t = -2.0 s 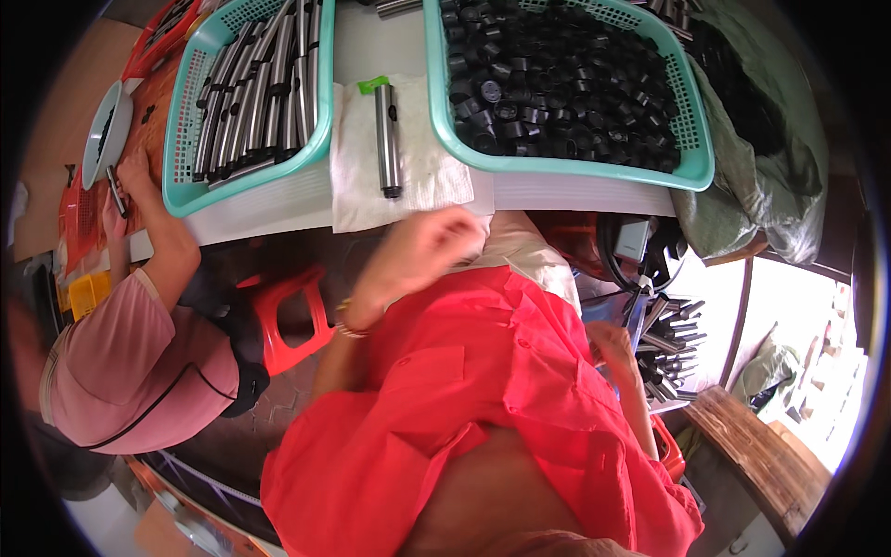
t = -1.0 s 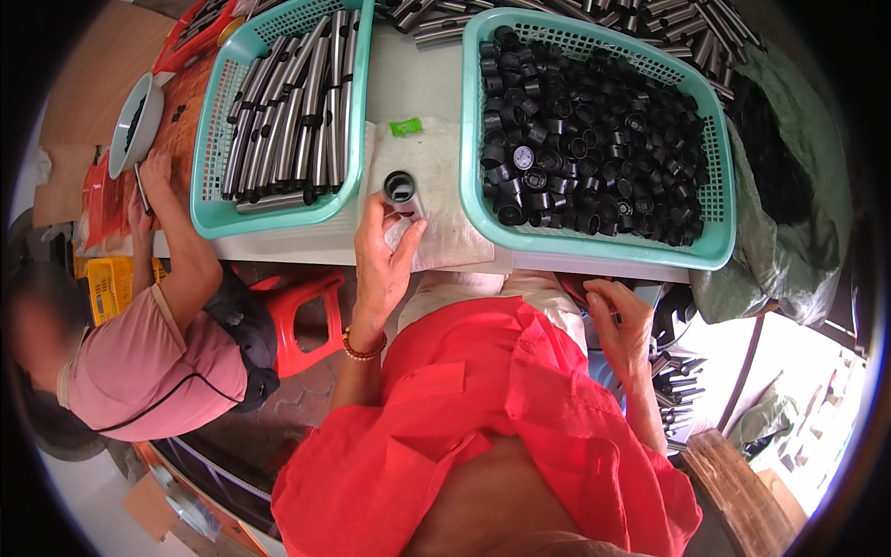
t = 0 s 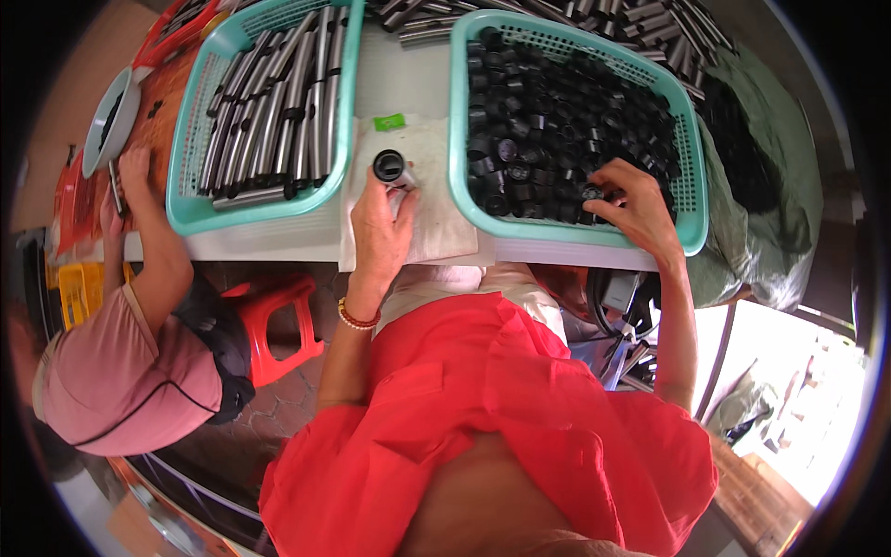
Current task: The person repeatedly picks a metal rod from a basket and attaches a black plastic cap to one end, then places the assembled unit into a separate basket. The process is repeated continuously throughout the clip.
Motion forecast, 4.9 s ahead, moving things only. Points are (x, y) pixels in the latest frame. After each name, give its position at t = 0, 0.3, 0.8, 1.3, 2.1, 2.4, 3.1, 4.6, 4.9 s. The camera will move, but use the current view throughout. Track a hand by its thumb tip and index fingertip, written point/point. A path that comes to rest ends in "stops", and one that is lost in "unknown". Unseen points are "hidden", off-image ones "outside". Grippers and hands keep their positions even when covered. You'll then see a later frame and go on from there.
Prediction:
steel tube with side hole: (398, 175) (417, 182) (421, 174) (418, 176) (421, 179) (423, 176) (421, 184) hidden hidden
black plastic cap: (610, 198) (552, 147) (411, 158) (416, 156) (423, 163) (427, 153) (425, 155) hidden hidden
left hand: (414, 192)/(401, 167) (425, 199)/(414, 173) (425, 193)/(412, 173) (425, 196)/(414, 170) (428, 193)/(415, 168) (430, 194)/(416, 168) (429, 196)/(417, 167) (438, 185)/(432, 174) (441, 175)/(435, 172)
right hand: (594, 207)/(595, 180) (548, 164)/(548, 130) (430, 154)/(397, 130) (428, 176)/(417, 141) (448, 171)/(410, 152) (437, 170)/(435, 144) (406, 177)/(455, 143) (357, 181)/(389, 175) (361, 170)/(389, 169)

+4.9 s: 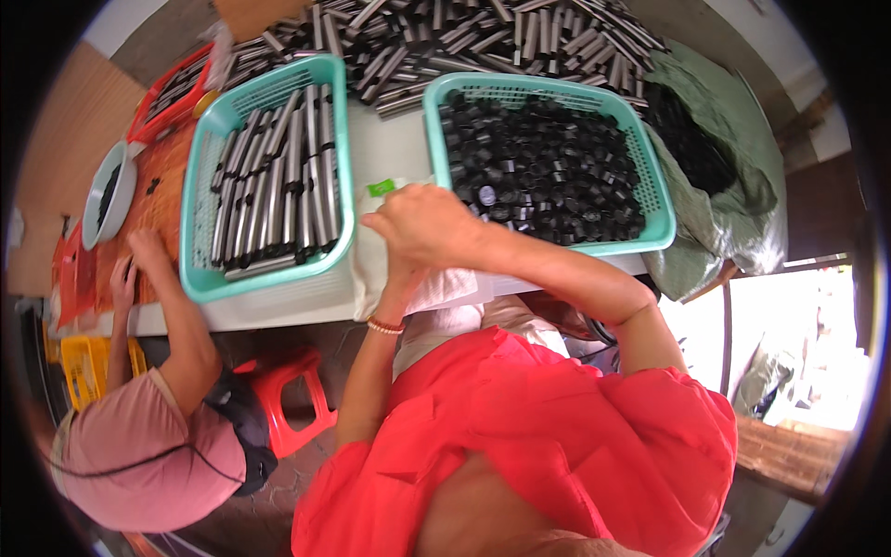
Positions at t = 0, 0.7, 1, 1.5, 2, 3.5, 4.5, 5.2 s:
left hand: (434, 229)/(428, 227) (434, 266)/(430, 252) (439, 263)/(432, 245) (446, 248)/(428, 224) (436, 253)/(413, 257) (670, 338)/(679, 325) (748, 333)/(744, 335) (529, 183)/(531, 175)
right hand: (370, 229)/(392, 227) (363, 300)/(399, 266) (344, 276)/(400, 256) (337, 246)/(391, 246) (475, 151)/(448, 149) (623, 100)/(618, 99) (682, 145)/(682, 129) (682, 166)/(669, 140)

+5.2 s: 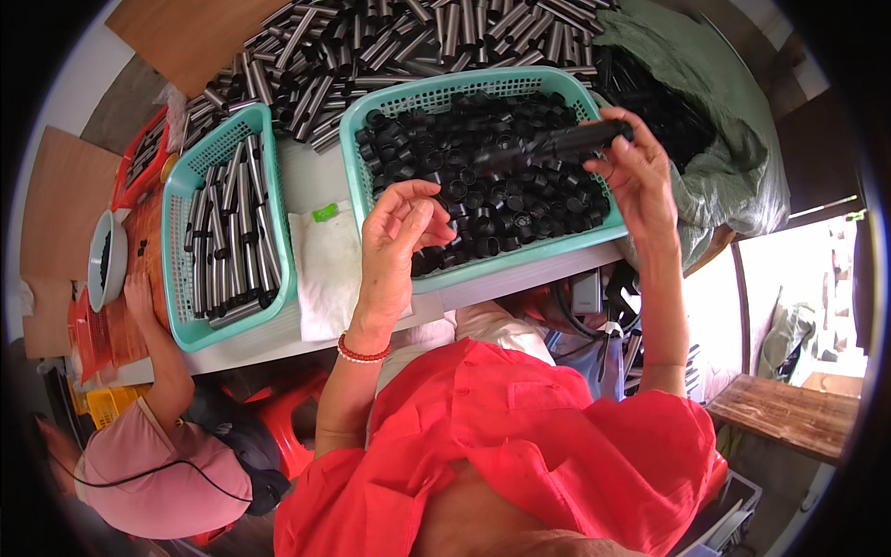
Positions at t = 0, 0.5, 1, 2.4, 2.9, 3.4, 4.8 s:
long black plastic insert: (554, 143) (503, 235) (521, 284) (460, 309) (418, 340) (419, 348) (427, 348)
steel tube with side hole: hidden hidden hidden (279, 199) (314, 283) (328, 279) (344, 290)
left hand: (428, 203)/(437, 191) (437, 218)/(446, 202) (432, 141)/(436, 123) (209, 175)/(238, 139) (248, 254)/(290, 236) (263, 250)/(306, 226) (299, 279)/(349, 272)
right hand: (619, 138)/(600, 108) (538, 266)/(530, 224) (517, 272)/(502, 279) (460, 303)/(439, 312) (416, 329)/(412, 350) (416, 341)/(415, 358) (413, 332)/(422, 351)

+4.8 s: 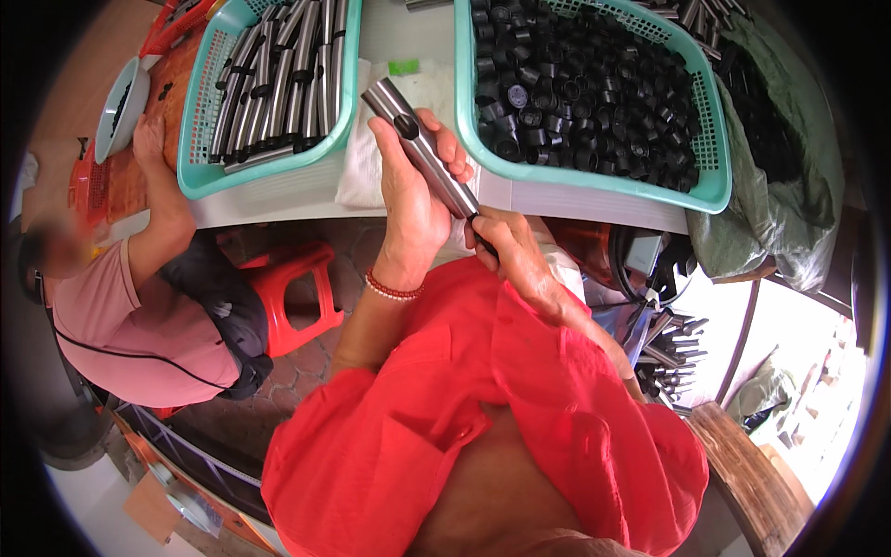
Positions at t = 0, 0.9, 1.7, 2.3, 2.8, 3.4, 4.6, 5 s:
long black plastic insert: (489, 248) (485, 251) (488, 251) (490, 251) (521, 231) (513, 194) (537, 181) (541, 197)
steel tube with side hole: (422, 149) (422, 155) (416, 165) (406, 168) (415, 141) (418, 121) (439, 111) (450, 120)
left hand: (369, 120)/(434, 130) (368, 127)/(434, 137) (361, 141)/(426, 150) (351, 146)/(406, 147) (355, 116)/(408, 117) (355, 96)/(416, 96) (394, 93)/(444, 81) (407, 103)/(453, 86)
right hand: (480, 224)/(480, 249) (479, 230)/(484, 256) (476, 232)/(484, 249) (487, 225)/(477, 216) (604, 321)/(589, 189) (615, 320)/(624, 173) (546, 189)/(550, 148) (520, 220)/(563, 164)

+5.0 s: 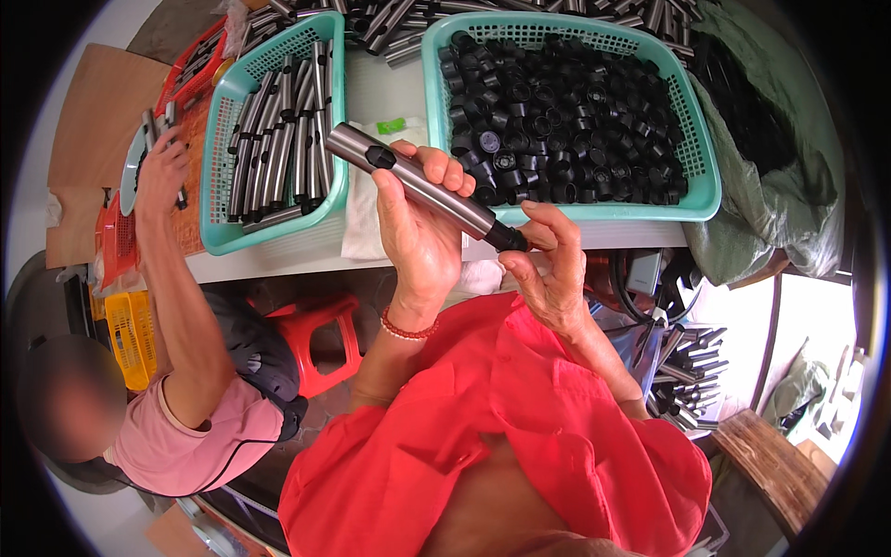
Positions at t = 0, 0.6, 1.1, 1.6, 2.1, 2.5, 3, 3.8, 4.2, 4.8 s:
long black plastic insert: (505, 238) (512, 254) (510, 250) (504, 246) (537, 249) (530, 235) (552, 228) (436, 204) (430, 211) hidden
steel tube with side hole: (412, 181) (417, 201) (417, 206) (405, 202) (449, 193) (442, 177) (460, 183) (353, 181) (352, 182) (401, 149)
left hand: (371, 173)/(413, 149) (382, 212)/(427, 170) (385, 216)/(427, 182) (363, 205)/(405, 175) (401, 175)/(449, 155) (436, 174)/(437, 140) (471, 184)/(465, 153) (370, 160)/(351, 159) (354, 162)/(351, 166) (426, 158)/(410, 144)
right hand: (495, 260)/(527, 203) (520, 202)/(482, 269) (532, 212)/(501, 210) (539, 204)/(503, 195) (660, 252)/(627, 135) (659, 204)/(614, 147) (615, 214)/(598, 121) (553, 169)/(550, 165) (549, 173)/(547, 168) (549, 177)/(548, 170)

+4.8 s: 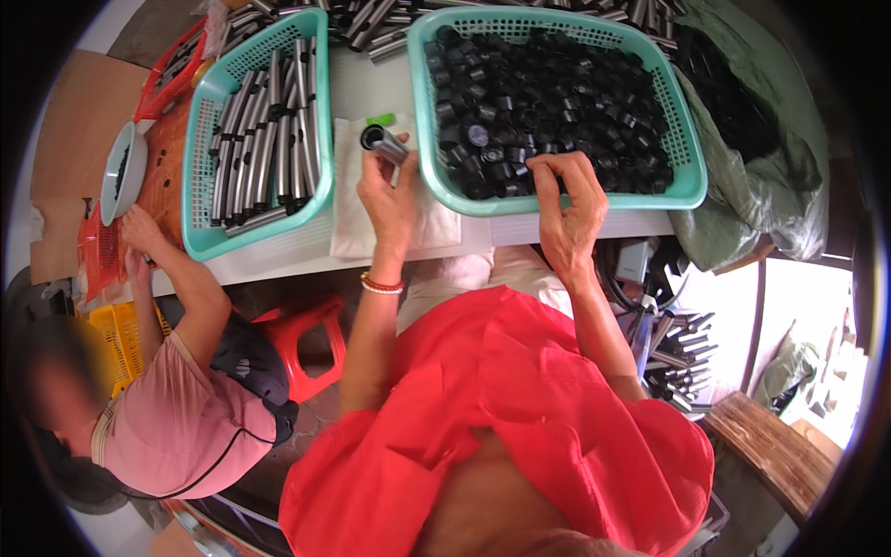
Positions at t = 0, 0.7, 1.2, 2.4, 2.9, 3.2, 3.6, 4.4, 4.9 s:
steel tube with side hole: (388, 148) (391, 177) (408, 175) (418, 177) (418, 179) (420, 181) (420, 182) (420, 183) hidden
black plastic cap: hidden (528, 119) (543, 93) (394, 154) (399, 155) (398, 160) (400, 162) (388, 175) hidden
left hand: (414, 155)/(397, 142) (418, 186)/(403, 167) (425, 189)/(416, 172) (433, 187)/(417, 167) (434, 189)/(418, 167) (434, 186)/(417, 178) (436, 189)/(419, 169) (439, 188)/(436, 177) (444, 186)/(436, 165)
right hand: (540, 172)/(540, 165) (530, 131)/(522, 109) (550, 100)/(536, 78) (415, 169)/(402, 143) (408, 172)/(394, 140) (415, 170)/(386, 148) (424, 173)/(393, 153) (414, 183)/(378, 166) (365, 211)/(361, 178)

